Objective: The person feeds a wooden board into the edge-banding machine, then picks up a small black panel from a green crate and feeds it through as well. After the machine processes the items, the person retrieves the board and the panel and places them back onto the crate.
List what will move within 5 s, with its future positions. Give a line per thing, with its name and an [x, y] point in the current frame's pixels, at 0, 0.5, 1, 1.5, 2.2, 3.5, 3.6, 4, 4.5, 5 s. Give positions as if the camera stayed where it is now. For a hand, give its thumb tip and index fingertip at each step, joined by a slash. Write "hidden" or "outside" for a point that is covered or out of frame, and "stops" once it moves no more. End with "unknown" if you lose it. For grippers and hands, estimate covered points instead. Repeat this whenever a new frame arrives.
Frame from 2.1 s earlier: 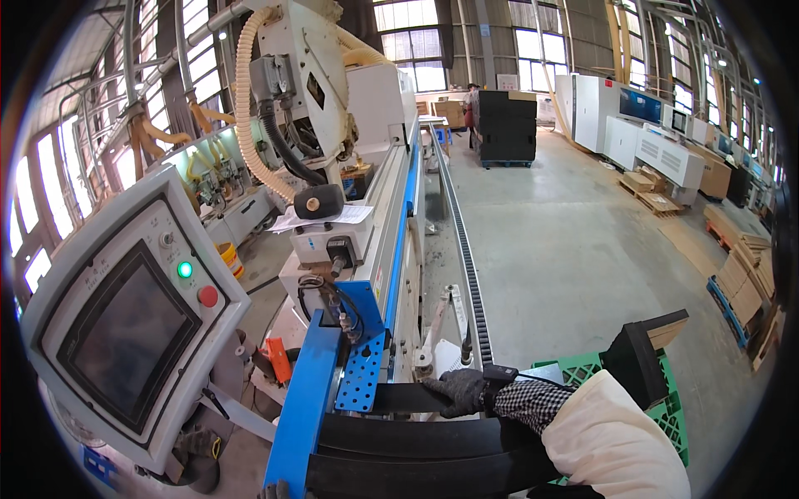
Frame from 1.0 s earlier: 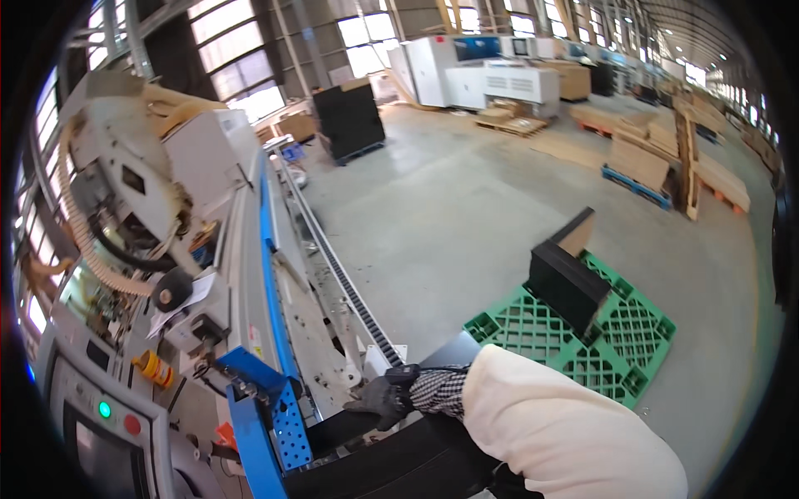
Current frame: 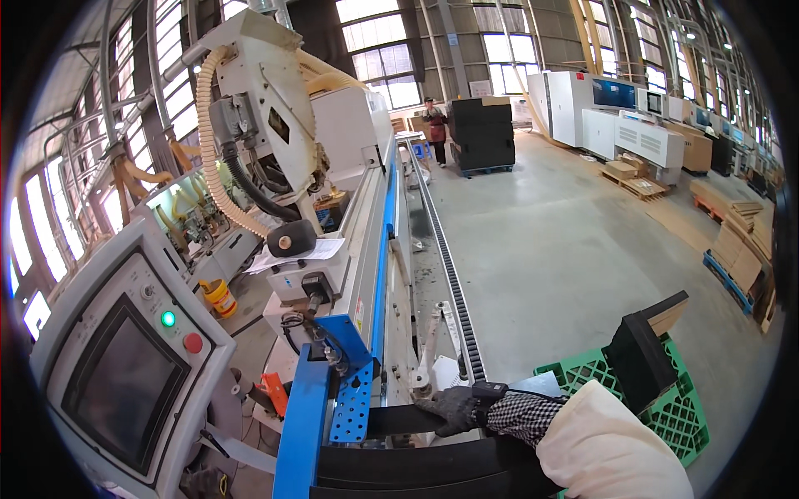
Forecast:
small narrow black panel: [411, 419] [414, 417] [431, 403] [451, 391] [386, 440] [357, 461] stops
right hand: [440, 433]/[420, 399] [441, 430]/[420, 398] [457, 427]/[433, 391] [506, 407]/[470, 378] [436, 472]/[409, 440] [366, 485]/[352, 439] stops

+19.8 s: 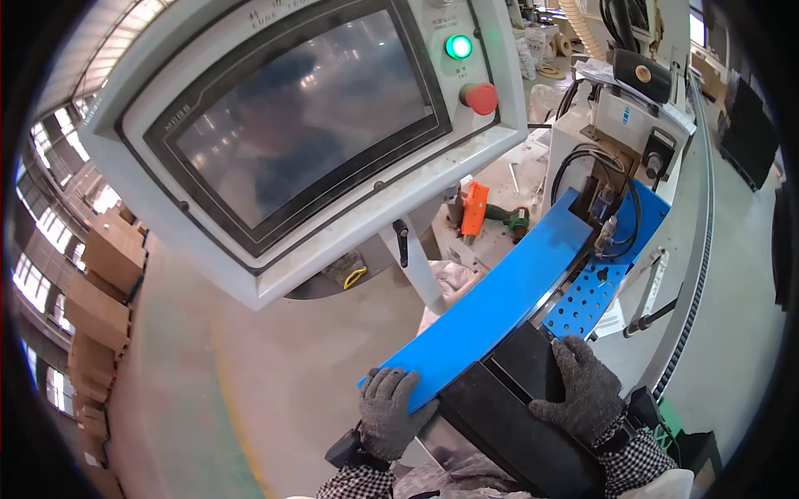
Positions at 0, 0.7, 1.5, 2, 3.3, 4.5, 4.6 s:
left hand: [429, 402]/[415, 377] [431, 399]/[419, 381] [421, 392]/[414, 373] [422, 390]/[416, 370] [419, 376]/[414, 354] [420, 384]/[410, 353] [420, 384]/[410, 354]
right hand: [535, 409]/[565, 342] [528, 397]/[555, 334] [689, 415]/[674, 375] [477, 450]/[451, 384] [518, 362]/[546, 349] [524, 356]/[547, 345] [524, 357]/[548, 345]

